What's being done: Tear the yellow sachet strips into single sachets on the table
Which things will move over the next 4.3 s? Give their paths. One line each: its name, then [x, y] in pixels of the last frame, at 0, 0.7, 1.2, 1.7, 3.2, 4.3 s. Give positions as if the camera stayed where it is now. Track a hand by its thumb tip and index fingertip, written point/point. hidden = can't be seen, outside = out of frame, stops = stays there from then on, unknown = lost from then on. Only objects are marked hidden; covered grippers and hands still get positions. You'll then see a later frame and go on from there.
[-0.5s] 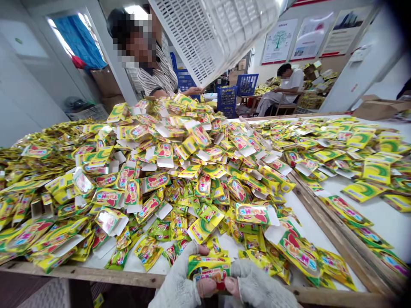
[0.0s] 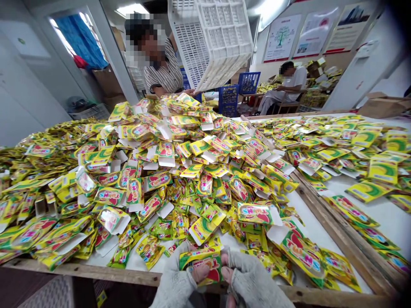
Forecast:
yellow watermelon-print carton: [202, 265] [343, 191] hidden hidden hidden hidden
yellow carton with white flap: [207, 224] [207, 224] [207, 224] [207, 224] [223, 223] [187, 220]
bunch of yellow sachets: hidden hidden hidden [210, 248] [226, 246] [221, 231]
left hand: [209, 265]/[202, 252] [193, 247]/[191, 248] [177, 248]/[183, 246] [199, 244]/[194, 244] [212, 233]/[204, 228] [180, 231]/[177, 212]
right hand: [217, 266]/[213, 273] [324, 221]/[315, 220] [219, 257]/[207, 249] [215, 244]/[214, 250] [227, 239]/[222, 233] [221, 225]/[220, 223]

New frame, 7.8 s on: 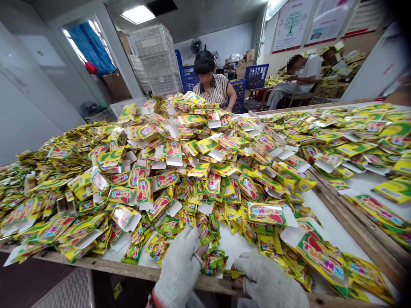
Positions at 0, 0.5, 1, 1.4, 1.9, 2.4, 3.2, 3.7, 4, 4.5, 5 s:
yellow watermelon-print carton: [266, 214] [266, 214] [266, 214] [272, 215] [259, 245] [256, 248] [244, 224] hidden hidden hidden hidden
bunch of yellow sachets: [232, 275] [225, 256] [250, 243] [320, 234] [279, 229] [270, 237] hidden hidden hidden hidden hidden
small green sachet: hidden hidden hidden hidden hidden hidden [230, 262] [231, 250] [242, 258] [235, 254] [239, 245]
left hand: [204, 246]/[205, 237] [213, 242]/[213, 238] [250, 243]/[247, 247] [267, 227]/[265, 198] [248, 262]/[248, 229] [240, 257]/[246, 231] [242, 230]/[234, 218] [228, 252]/[225, 256] [240, 254]/[232, 267] [240, 249]/[241, 250] [238, 236]/[237, 236]
right hand: [243, 283]/[236, 281] [228, 249]/[224, 247] [251, 242]/[247, 231] [323, 224]/[315, 219] [279, 222]/[275, 228] [278, 240]/[266, 232] [262, 223]/[268, 235] [255, 249]/[250, 246] [249, 250]/[251, 261] [287, 251]/[285, 258] [275, 272]/[271, 260]

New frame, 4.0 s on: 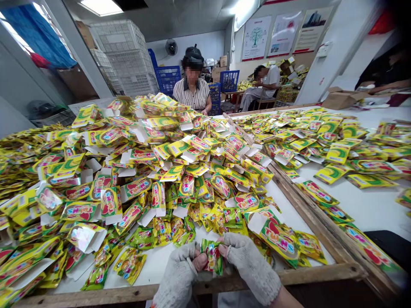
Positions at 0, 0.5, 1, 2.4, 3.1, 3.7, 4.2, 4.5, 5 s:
yellow watermelon-print carton: [279, 237] [279, 237] [279, 237] [279, 237] [279, 237] [303, 227] [238, 233] [235, 251] [226, 247]
small green sachet: [211, 257] [205, 253] [209, 244] [203, 243] hidden hidden hidden hidden hidden
bunch of yellow sachets: hidden hidden [240, 251] [227, 237] [239, 245] [309, 254] [264, 279] [261, 243] [256, 251]
left hand: [209, 253]/[203, 267] [210, 248]/[211, 248] [208, 235]/[209, 235] [200, 233]/[200, 242] [241, 244]/[232, 237] [285, 238]/[279, 239] [245, 243]/[233, 231] [228, 260]/[219, 232] [224, 259]/[212, 230]
right hand: [218, 246]/[220, 257] [252, 241]/[251, 247] [243, 262]/[240, 251] [241, 241]/[234, 241] [244, 243]/[241, 231] [305, 248]/[295, 240] [264, 280]/[258, 267] [258, 236]/[258, 229] [254, 247]/[245, 239]

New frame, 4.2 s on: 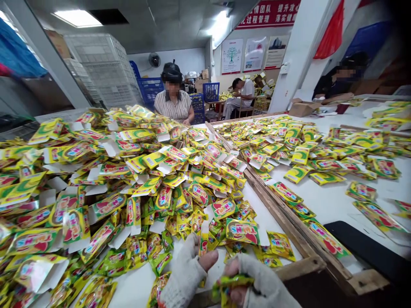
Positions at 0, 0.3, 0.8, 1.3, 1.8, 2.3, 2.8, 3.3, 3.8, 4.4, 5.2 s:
yellow watermelon-print carton: [204, 244] [205, 262] [199, 258] [209, 263] [208, 264] [206, 261] [199, 265] hidden hidden hidden hidden
bunch of yellow sachets: [232, 287] [232, 250] [227, 258] [225, 250] [218, 251] hidden hidden hidden hidden hidden hidden
bunch of yellow-green sachets: hidden hidden hidden hidden hidden hidden hidden hidden hidden [192, 261] [204, 256]
left hand: [217, 252]/[209, 240] [204, 273]/[196, 244] [201, 272]/[190, 242] [192, 288]/[201, 246] [191, 286]/[198, 246] [191, 283]/[198, 243] [199, 269]/[195, 260] [175, 237]/[175, 241] [166, 235]/[163, 238] [189, 252]/[185, 266] [203, 239]/[200, 245]
right hand: [231, 288]/[229, 276] [228, 243]/[231, 235] [225, 255]/[218, 248] [221, 245]/[216, 242] [220, 254]/[214, 245] [216, 263]/[210, 253] [210, 264]/[216, 281] [261, 209]/[252, 206] [211, 245]/[206, 235] [190, 263]/[193, 264] [207, 236]/[211, 241]

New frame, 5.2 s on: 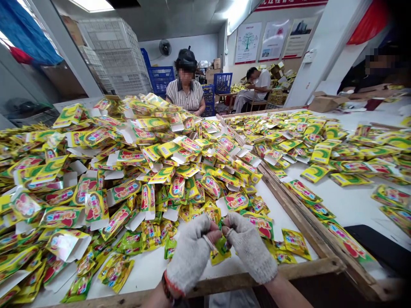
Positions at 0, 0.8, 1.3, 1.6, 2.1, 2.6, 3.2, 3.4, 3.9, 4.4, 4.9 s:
yellow watermelon-print carton: [258, 225] [258, 225] [258, 225] [258, 225] [258, 225] [263, 227] [248, 247] [244, 251] [246, 255] [233, 262] hidden
bunch of yellow-green sachets: [220, 246] [218, 248] [215, 244] [215, 241] [235, 247] [249, 245] [265, 243] [261, 253] hidden hidden hidden
left hand: [219, 229]/[216, 235] [204, 230]/[204, 240] [206, 243]/[205, 241] [205, 251]/[208, 239] [239, 250]/[236, 248] [257, 238]/[255, 211] [236, 261]/[241, 233] [232, 258]/[240, 234] [234, 258]/[240, 234] unknown
right hand: [223, 227]/[227, 232] [223, 242]/[220, 242] [225, 249]/[217, 235] [227, 249]/[218, 248] [239, 251]/[235, 231] unknown

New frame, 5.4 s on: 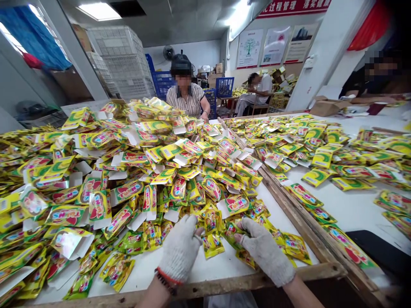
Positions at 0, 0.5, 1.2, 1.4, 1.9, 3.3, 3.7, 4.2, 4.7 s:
yellow watermelon-print carton: [177, 189] [177, 189] [177, 189] [178, 191] [197, 245] [210, 252] [222, 240] hidden hidden
bunch of yellow-green sachets: [236, 235] [222, 233] [223, 234] [221, 237] [219, 241] hidden hidden hidden hidden
left hand: [197, 228]/[198, 227] [213, 223]/[210, 223] [191, 200]/[182, 196] [178, 201]/[170, 191] [185, 260]/[193, 229] [212, 261]/[200, 225] [213, 242]/[207, 231] [197, 228]/[200, 232] [183, 243]/[186, 242]
right hand: [235, 234]/[236, 234] [227, 228]/[229, 231] [219, 230]/[222, 226] [219, 235]/[220, 227] [218, 232]/[216, 229] [219, 247]/[221, 262] [236, 236]/[242, 249] [263, 219]/[260, 219] [256, 223]/[250, 214]

